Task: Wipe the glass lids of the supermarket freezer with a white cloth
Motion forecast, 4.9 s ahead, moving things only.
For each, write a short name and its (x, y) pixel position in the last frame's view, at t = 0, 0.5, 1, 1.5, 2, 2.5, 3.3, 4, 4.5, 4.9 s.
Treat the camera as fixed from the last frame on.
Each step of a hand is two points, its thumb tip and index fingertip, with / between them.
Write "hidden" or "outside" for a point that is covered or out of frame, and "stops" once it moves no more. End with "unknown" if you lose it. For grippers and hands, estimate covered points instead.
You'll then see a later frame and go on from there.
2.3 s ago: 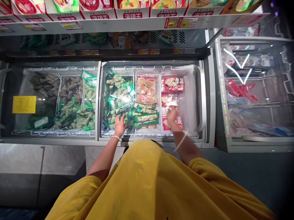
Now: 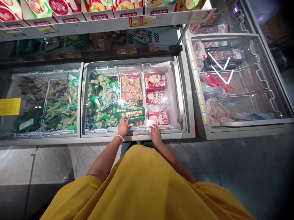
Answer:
white cloth: (151, 124) (161, 109) (128, 107) (118, 99) (116, 95) (116, 94) (111, 117) (124, 121) (121, 126) (121, 127)
left hand: (130, 126)/(130, 117) (123, 125)/(121, 116) (111, 119)/(109, 110) (103, 116)/(102, 107) (104, 116)/(103, 105) (104, 116)/(103, 105) (104, 116)/(103, 105) (106, 126)/(106, 119) (107, 134)/(107, 128) (106, 134)/(106, 129)
right hand: (152, 131)/(148, 128) (161, 114)/(160, 110) (132, 112)/(128, 109) (120, 105)/(117, 101) (117, 102)/(115, 97) (117, 101)/(115, 97) (115, 122)/(111, 119) (127, 126)/(124, 124) (123, 132)/(120, 130) (124, 132)/(122, 131)

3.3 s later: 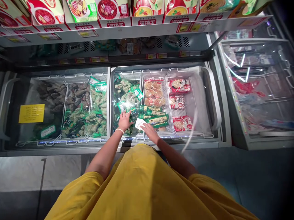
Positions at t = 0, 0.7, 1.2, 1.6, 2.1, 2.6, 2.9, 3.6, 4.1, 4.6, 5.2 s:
white cloth: (140, 124) (154, 128) (151, 134) (151, 136) (210, 132) (163, 132) (134, 136) (107, 123) (105, 127) (105, 133) (95, 120)
left hand: (133, 123)/(131, 111) (135, 135)/(135, 127) (137, 143)/(136, 136) (136, 143)/(136, 137) (140, 142)/(141, 137) (134, 142)/(135, 136) (116, 143)/(118, 137) (93, 145)/(94, 136) (95, 143)/(94, 135) (88, 131)/(87, 121) (87, 121)/(88, 112)
right hand: (145, 130)/(140, 126) (158, 135)/(154, 131) (154, 141)/(150, 138) (156, 141)/(152, 139) (211, 138)/(208, 135) (165, 140)/(161, 136) (138, 143)/(134, 140) (109, 129)/(107, 128) (108, 130)/(106, 130) (106, 137)/(104, 137) (97, 125)/(94, 121)

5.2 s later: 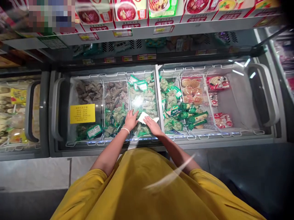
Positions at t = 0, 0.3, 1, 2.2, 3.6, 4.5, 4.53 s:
white cloth: (145, 119) (153, 103) (148, 100) (143, 103) (140, 101) (142, 94) (142, 94)
left hand: (137, 121)/(138, 111) (137, 118)/(138, 109) (137, 116)/(135, 103) (138, 111)/(137, 107) (139, 108)/(142, 102) (144, 101)/(145, 96) (144, 100)/(145, 95)
right hand: (149, 124)/(143, 120) (154, 110)/(150, 103) (153, 106)/(146, 100) (142, 109)/(144, 102) (147, 102)/(144, 97) (147, 95)/(145, 89) (147, 94)/(145, 88)

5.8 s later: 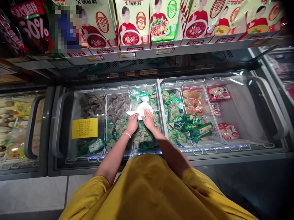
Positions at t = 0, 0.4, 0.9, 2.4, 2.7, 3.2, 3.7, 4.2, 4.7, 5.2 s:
white cloth: (142, 111) (137, 109) (150, 107) (140, 84) (144, 82) (136, 82) (152, 81) (130, 86) (139, 91) (141, 96)
left hand: (136, 120)/(139, 115) (138, 116)/(142, 115) (133, 115)/(135, 110) stops
right hand: (143, 116)/(144, 109) (143, 115)/(138, 109) (151, 114)/(147, 108) (142, 93)/(138, 86) (149, 90)/(144, 85) (137, 88)/(134, 84) (151, 84)/(149, 81) (132, 90)/(128, 88) (139, 99)/(135, 93) (142, 100)/(139, 98)

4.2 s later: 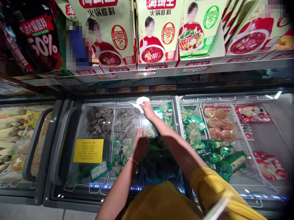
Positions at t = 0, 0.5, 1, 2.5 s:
white cloth: (142, 103) (153, 110) (155, 116) (165, 137)
left hand: (146, 142)/(147, 131) (146, 141)/(147, 131) (147, 141)/(147, 130) (142, 155)/(143, 144)
right hand: (144, 108)/(139, 105) (152, 119)/(147, 112) (156, 121)/(152, 117) (163, 141)/(160, 138)

